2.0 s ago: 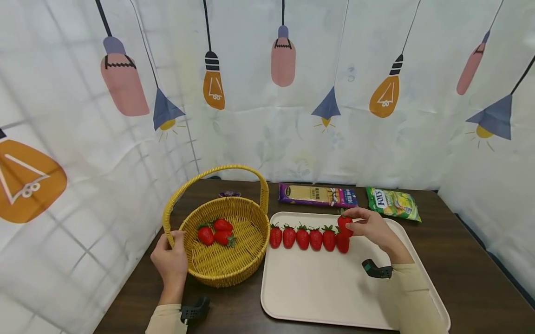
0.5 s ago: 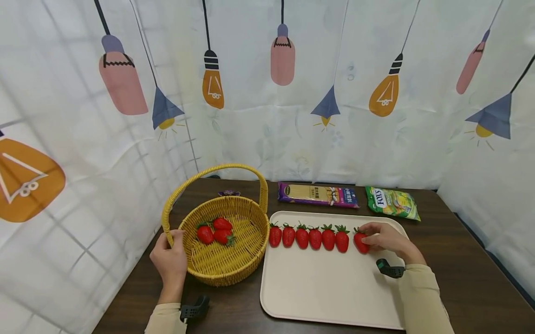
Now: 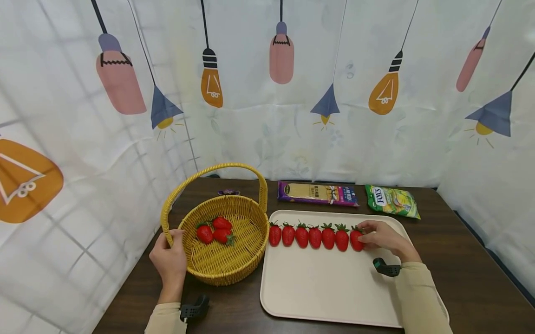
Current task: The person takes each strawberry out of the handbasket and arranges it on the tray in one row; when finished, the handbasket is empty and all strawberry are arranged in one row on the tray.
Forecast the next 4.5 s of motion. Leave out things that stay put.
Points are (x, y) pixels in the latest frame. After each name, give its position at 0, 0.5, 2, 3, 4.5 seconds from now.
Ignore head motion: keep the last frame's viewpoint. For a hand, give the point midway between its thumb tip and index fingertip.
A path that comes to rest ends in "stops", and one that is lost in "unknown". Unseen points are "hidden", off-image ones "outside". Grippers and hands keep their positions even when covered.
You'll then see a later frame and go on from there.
right hand: (352, 237) (351, 238) (354, 216) (271, 217) (214, 226)

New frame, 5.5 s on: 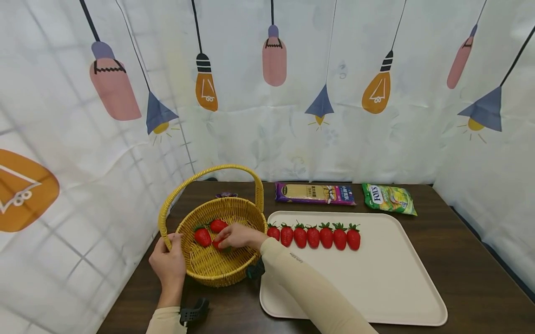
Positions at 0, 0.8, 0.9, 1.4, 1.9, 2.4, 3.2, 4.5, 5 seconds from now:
red strawberry: (220, 243) (215, 269) (215, 269) (216, 269) (212, 248) (227, 238) (268, 237) (342, 214) (366, 219)
right hand: (207, 248) (206, 271) (206, 272) (208, 275) (202, 250) (216, 236) (260, 233) (338, 208) (361, 213)

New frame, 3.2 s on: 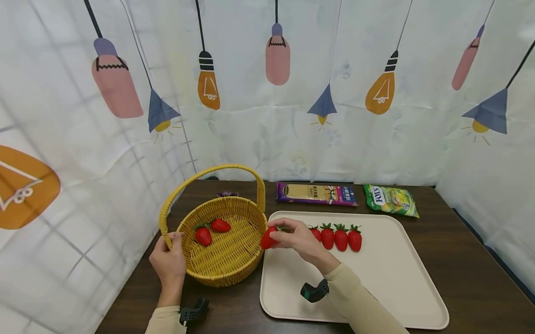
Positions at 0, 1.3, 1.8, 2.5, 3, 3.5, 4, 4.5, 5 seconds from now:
red strawberry: (270, 238) (345, 216) (368, 221) (373, 238) (371, 240) stops
right hand: (261, 233) (340, 209) (363, 214) (367, 235) (366, 238) (365, 238) (365, 236) (371, 214) (319, 209)

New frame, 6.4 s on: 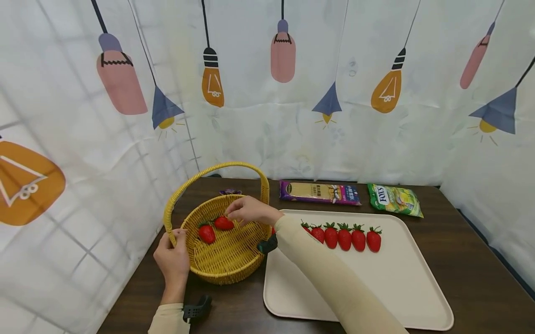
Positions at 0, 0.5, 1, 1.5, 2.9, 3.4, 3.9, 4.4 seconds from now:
red strawberry: (223, 224) (223, 224) (223, 224) (222, 230) (230, 228) (249, 232) (281, 229) (316, 221)
right hand: (217, 218) (211, 217) (210, 224) (209, 234) (215, 234) (234, 237) (269, 231) (308, 221)

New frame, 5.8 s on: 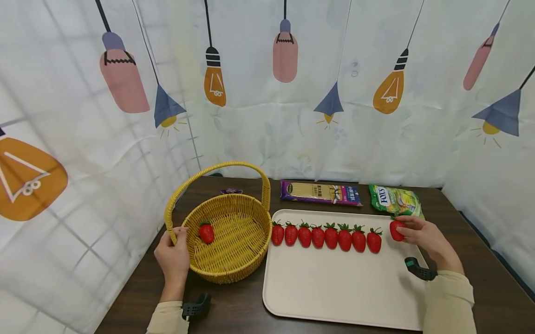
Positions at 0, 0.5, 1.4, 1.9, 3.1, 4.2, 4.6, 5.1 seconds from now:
red strawberry: (397, 230) (397, 243) (389, 242) stops
right hand: (391, 226) (391, 238) (384, 240) (383, 240) (382, 211) (267, 212) (241, 223) (219, 232)

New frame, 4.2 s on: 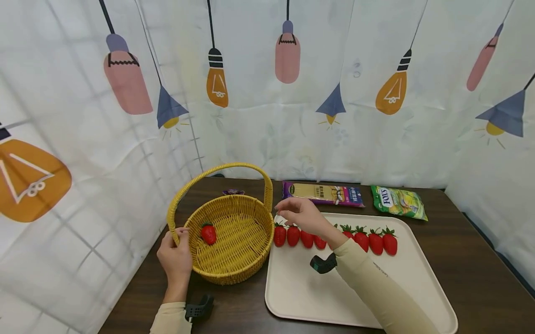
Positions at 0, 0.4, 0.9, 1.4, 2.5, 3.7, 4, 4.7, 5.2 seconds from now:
red strawberry: (208, 235) (208, 235) (208, 235) (208, 235) (209, 234) (201, 248) (203, 260) (209, 265) (211, 260)
right hand: (270, 213) (244, 224) (221, 233) (206, 229) (200, 230) (190, 247) (191, 259) (192, 270) (193, 262)

